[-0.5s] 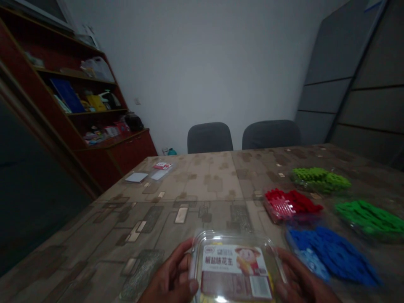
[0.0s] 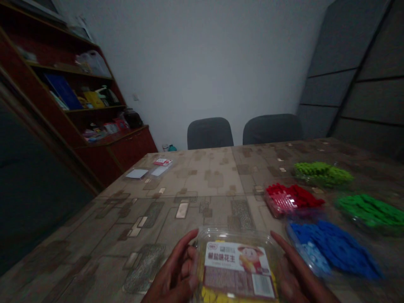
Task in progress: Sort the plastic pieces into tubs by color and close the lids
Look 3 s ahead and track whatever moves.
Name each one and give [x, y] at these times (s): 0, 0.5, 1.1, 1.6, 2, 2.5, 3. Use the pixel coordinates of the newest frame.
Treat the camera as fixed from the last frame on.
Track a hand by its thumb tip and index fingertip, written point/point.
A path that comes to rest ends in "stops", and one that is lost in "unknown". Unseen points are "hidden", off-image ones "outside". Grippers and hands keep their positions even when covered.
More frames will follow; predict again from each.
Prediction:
left hand: [193, 269]/[196, 233] outside/[208, 225] outside/[210, 229] outside/[216, 229] outside/[220, 237] outside/[222, 238] outside/[215, 237]

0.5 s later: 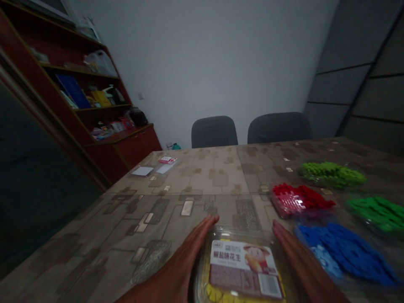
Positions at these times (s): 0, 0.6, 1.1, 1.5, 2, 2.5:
clear plastic tub of yellow pieces with labeled lid: [244, 271] [243, 272] [239, 266] [238, 265] [240, 264] [240, 269]
left hand: outside/[214, 224] outside/[216, 228] outside/[223, 228] outside/[226, 236] outside/[229, 236] outside/[221, 236]
right hand: [270, 287]/[278, 237] [274, 269]/[260, 241] [266, 261]/[251, 234] [275, 272]/[247, 260] [268, 298]/[252, 247] unknown

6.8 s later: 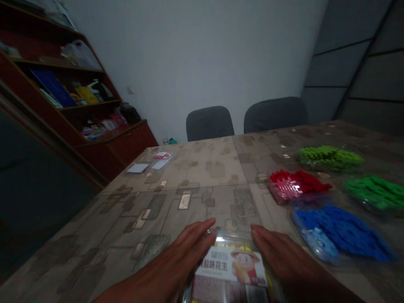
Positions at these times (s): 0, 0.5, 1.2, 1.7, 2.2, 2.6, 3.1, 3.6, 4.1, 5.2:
clear plastic tub of yellow pieces with labeled lid: [231, 275] [228, 274] [230, 276] [236, 276] [236, 275] [236, 274] [228, 263] [229, 264] [229, 262] [224, 271]
left hand: outside/[213, 238] outside/[205, 227] outside/[216, 240] [240, 296]/[256, 245] [237, 300]/[253, 247] outside/[258, 252] outside/[252, 236] outside/[258, 241] outside/[252, 232] outside/[207, 247]
right hand: [277, 264]/[249, 237] [272, 263]/[246, 244] [271, 265]/[253, 234] [272, 266]/[256, 237] [282, 281]/[261, 241] [285, 272]/[260, 238] [281, 260]/[254, 241] [283, 265]/[253, 244] [281, 244]/[263, 224] [256, 296]/[231, 236]

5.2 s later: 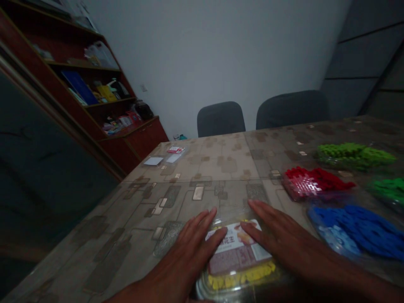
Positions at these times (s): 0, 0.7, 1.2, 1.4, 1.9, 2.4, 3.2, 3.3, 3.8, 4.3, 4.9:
clear plastic tub of yellow pieces with labeled lid: [238, 256] [241, 239] [238, 231] [235, 224] [236, 213] [238, 227] [238, 227] [240, 232] [231, 245] [231, 241] [229, 242]
left hand: outside/[223, 232] [212, 277]/[212, 196] [212, 272]/[226, 227] [211, 251]/[225, 223] [214, 211]/[218, 200] [217, 269]/[220, 245] [224, 242]/[215, 193] [217, 222]/[214, 191] [212, 208]/[213, 214] [221, 201]/[218, 208] [236, 207]/[232, 201]
right hand: [268, 283]/[245, 225] [272, 273]/[251, 220] [266, 267]/[248, 221] [263, 248]/[246, 214] [266, 207]/[245, 202] [270, 245]/[252, 245] [255, 235]/[247, 202] [256, 229]/[247, 209] [247, 229]/[249, 226] [244, 207]/[246, 219] [239, 206]/[245, 219]

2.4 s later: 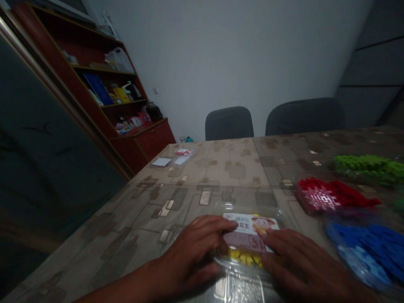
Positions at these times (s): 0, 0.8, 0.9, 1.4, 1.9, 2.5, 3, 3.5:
clear plastic tub of yellow pieces with labeled lid: [249, 239] [249, 239] [250, 245] [241, 258] [242, 254] [240, 255] [243, 266] [244, 271]
left hand: [227, 284]/[231, 258] [234, 254]/[224, 200] [227, 232]/[223, 199] [222, 216]/[222, 223] [231, 210]/[227, 217] [248, 218]/[242, 210] [246, 231]/[244, 215] [250, 241]/[250, 215]
right hand: [284, 263]/[263, 261] [266, 250]/[258, 213] [268, 243]/[258, 220] [259, 243]/[260, 239] [256, 219]/[257, 231] [250, 217]/[256, 231] [254, 245]/[258, 243] [255, 239]/[252, 240]

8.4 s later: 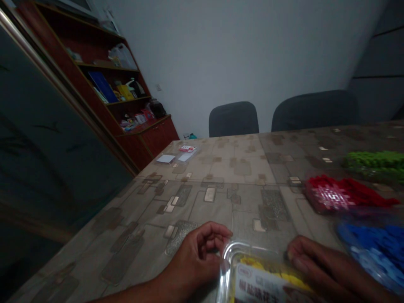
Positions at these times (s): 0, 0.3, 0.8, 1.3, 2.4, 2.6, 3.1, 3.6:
clear plastic tub of yellow pieces with labeled lid: [265, 283] [265, 284] [259, 281] [257, 280] [257, 282] [260, 283] [279, 288] [275, 291]
left hand: [234, 270]/[230, 241] [233, 263]/[231, 233] [230, 255]/[228, 224] [233, 253]/[231, 220] [231, 251]/[225, 220] [228, 249]/[225, 219] [266, 297]/[280, 261] outside/[278, 252]

